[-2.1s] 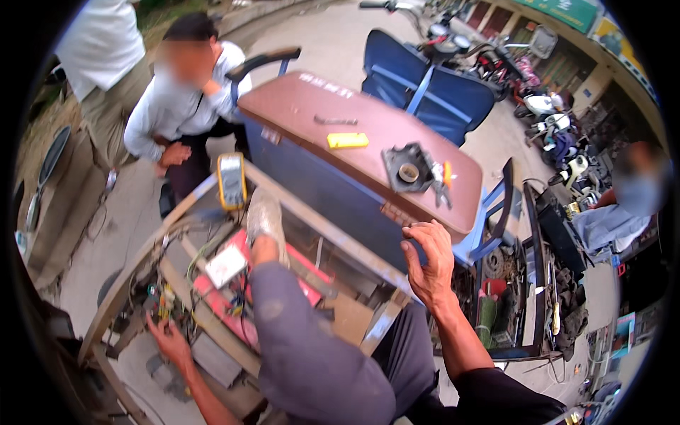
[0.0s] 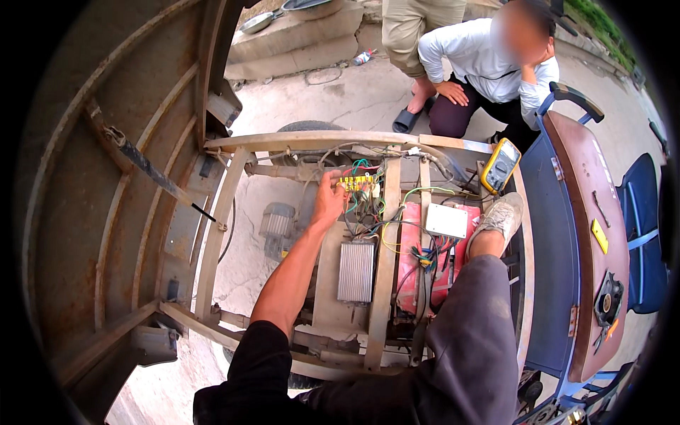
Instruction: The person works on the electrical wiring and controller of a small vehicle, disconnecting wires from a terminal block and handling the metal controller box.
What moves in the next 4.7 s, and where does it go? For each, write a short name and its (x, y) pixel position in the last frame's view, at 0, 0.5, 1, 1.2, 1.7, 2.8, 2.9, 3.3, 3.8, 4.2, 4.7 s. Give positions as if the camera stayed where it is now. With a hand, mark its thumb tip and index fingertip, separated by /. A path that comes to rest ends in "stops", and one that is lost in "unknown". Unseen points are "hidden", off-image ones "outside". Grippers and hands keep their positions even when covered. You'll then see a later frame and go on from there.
yellow terminal block with wires: (356, 184) (367, 182) (357, 182) (341, 182) (342, 178) (354, 188) (368, 183) (356, 187) (356, 190) (351, 187) (346, 186)
L-shaped metal socket wrench: (600, 208) (600, 208) (600, 208) (600, 208) (600, 208) (606, 160) (602, 136) (354, 204) (377, 197) hidden hidden
left hand: (344, 184)/(343, 175) (345, 184)/(345, 178) (357, 192)/(357, 182) (339, 187)/(337, 181) (351, 187)/(339, 176) (373, 205)/(341, 184) (384, 202)/(352, 180) (360, 188)/(349, 189) (354, 197)/(347, 188) (348, 192)/(349, 190) (344, 189)/(346, 189)

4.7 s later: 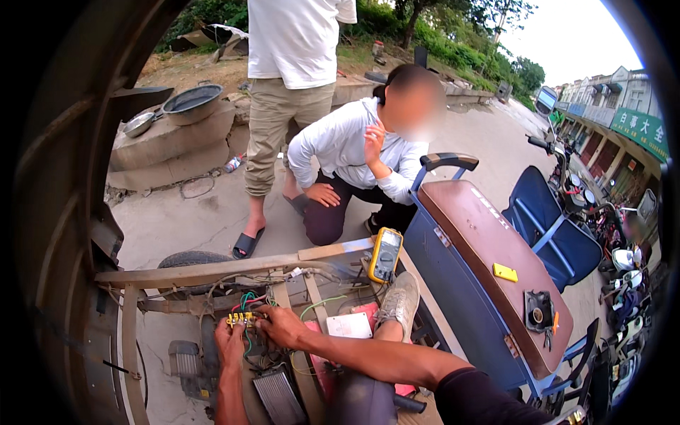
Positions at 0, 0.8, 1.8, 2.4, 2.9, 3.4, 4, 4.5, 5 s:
yellow terminal block with wires: (241, 319) (261, 316) (267, 320) (269, 323) (268, 319) (264, 324) (269, 321) (271, 319) (260, 323)
L-shaped metal socket wrench: hidden (267, 336) (283, 342) (278, 330) (274, 321) (271, 311) (284, 346) (277, 333) (265, 325)
left hand: (241, 321)/(242, 321) (244, 317)/(250, 322) (250, 315)/(263, 306) (250, 311)/(271, 308) (253, 307)/(267, 311) (244, 308)/(260, 309) (248, 311)/(273, 310) (249, 309)/(272, 309) (247, 311)/(265, 315)
right hand: (260, 319)/(260, 314) (270, 332)/(271, 339) (272, 327)/(276, 337) (273, 326)/(281, 329) (275, 327)/(276, 314) (272, 324)/(274, 314) (273, 329)/(275, 338) (275, 347)/(278, 331) (285, 340)/(275, 324)

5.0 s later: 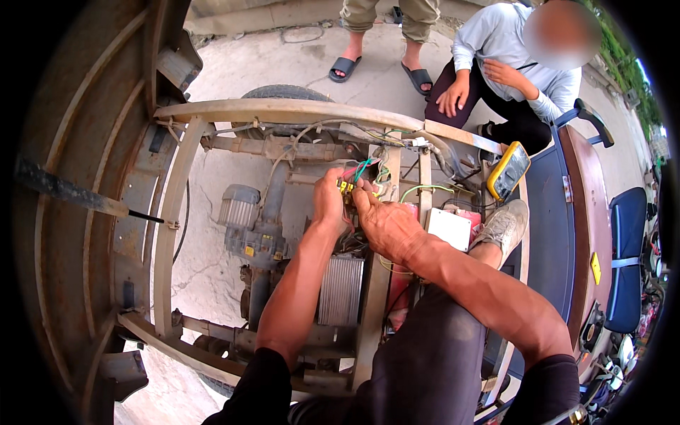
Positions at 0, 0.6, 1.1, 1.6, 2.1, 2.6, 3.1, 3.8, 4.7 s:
yellow terminal block with wires: (350, 187) (357, 196) (357, 189) (357, 188) (360, 186) (360, 188) (351, 198) (361, 208) (352, 191)
L-shaped metal socket wrench: (357, 191) (371, 170) (382, 150) (365, 223) (366, 205) hidden hidden (351, 151) (376, 176)
right hand: (373, 218)/(370, 194) (377, 193)/(371, 181) (392, 167)/(393, 154) (359, 206)/(363, 217) (364, 212)/(371, 204) (366, 216)/(373, 189) (368, 199)/(359, 181) (365, 191)/(354, 180) (371, 180)/(373, 188)

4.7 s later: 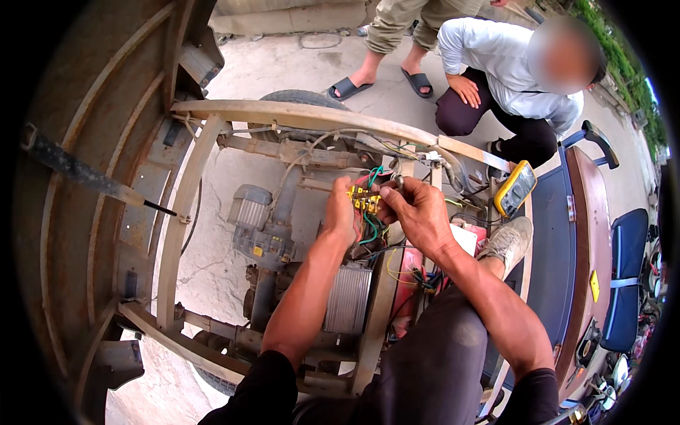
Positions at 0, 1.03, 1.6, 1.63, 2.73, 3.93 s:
L-shaped metal socket wrench: (390, 186) (380, 189) (382, 180) (383, 179) (392, 200) (394, 211)
left hand: (344, 176)/(371, 184) (346, 179)/(370, 189) (352, 180)/(367, 186) (352, 180)/(368, 186) (354, 182)/(376, 190) (362, 183)/(380, 194)
right hand: (385, 190)/(386, 197) (390, 219)/(371, 197) (379, 212)/(373, 202) (381, 210)/(375, 198) (390, 202)/(391, 203) (387, 205)/(385, 221)

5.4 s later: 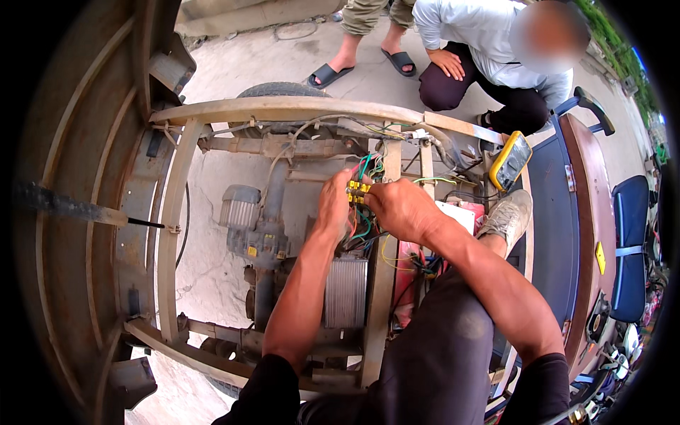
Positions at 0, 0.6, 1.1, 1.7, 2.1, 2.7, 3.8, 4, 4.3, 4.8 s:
yellow terminal block with wires: (358, 192) (363, 191) (360, 192) (357, 190) (354, 189) (356, 189) (327, 187) (331, 187) (352, 187) (350, 189)
L-shaped metal socket wrench: hidden (384, 188) (378, 190) hidden hidden (367, 185) hidden hidden hidden (369, 184)
left hand: (345, 170)/(364, 180) (344, 170)/(367, 180) (346, 170)/(366, 180) (344, 169)/(362, 175) (346, 169)/(359, 172) (344, 168)/(359, 170) (324, 166)/(338, 166) (325, 167)/(338, 167) (343, 167)/(352, 169) (342, 169)/(357, 170)
right hand: (376, 201)/(375, 198) (380, 193)/(379, 208) (384, 204)/(390, 198) (379, 198)/(378, 189) (377, 196)/(376, 187) (366, 192)/(371, 185) (347, 190)/(353, 180) (352, 192)/(358, 182) (367, 190)/(372, 180) (366, 193)/(371, 183)

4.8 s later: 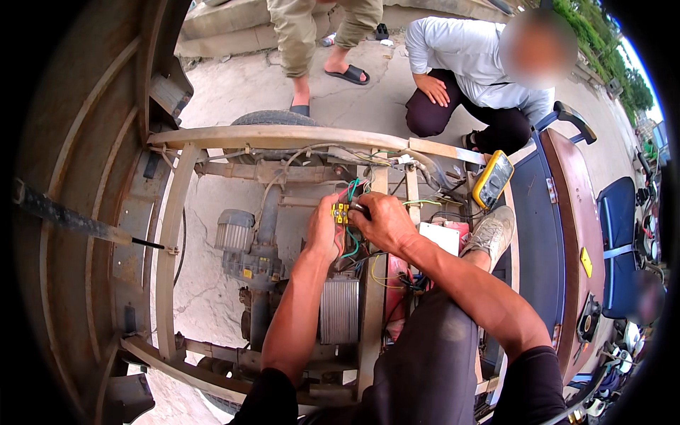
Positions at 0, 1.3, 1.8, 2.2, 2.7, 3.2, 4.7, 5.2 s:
L-shaped metal socket wrench: (358, 208) (358, 210) (349, 210) (464, 151) (584, 204) (581, 232) stops
left hand: (333, 195)/(347, 196) (333, 193)/(349, 196) (326, 194)/(340, 194) (322, 194)/(336, 197) (314, 193)/(322, 196) (315, 191)/(325, 194) (330, 193)/(341, 194) (327, 193)/(340, 195)
right hand: (356, 217)/(360, 207) (356, 216)/(360, 207) (350, 219)/(350, 206) (456, 161)/(463, 160) (576, 206)/(577, 205) (578, 227)/(576, 221) (350, 215)/(351, 208) (346, 217)/(346, 207)

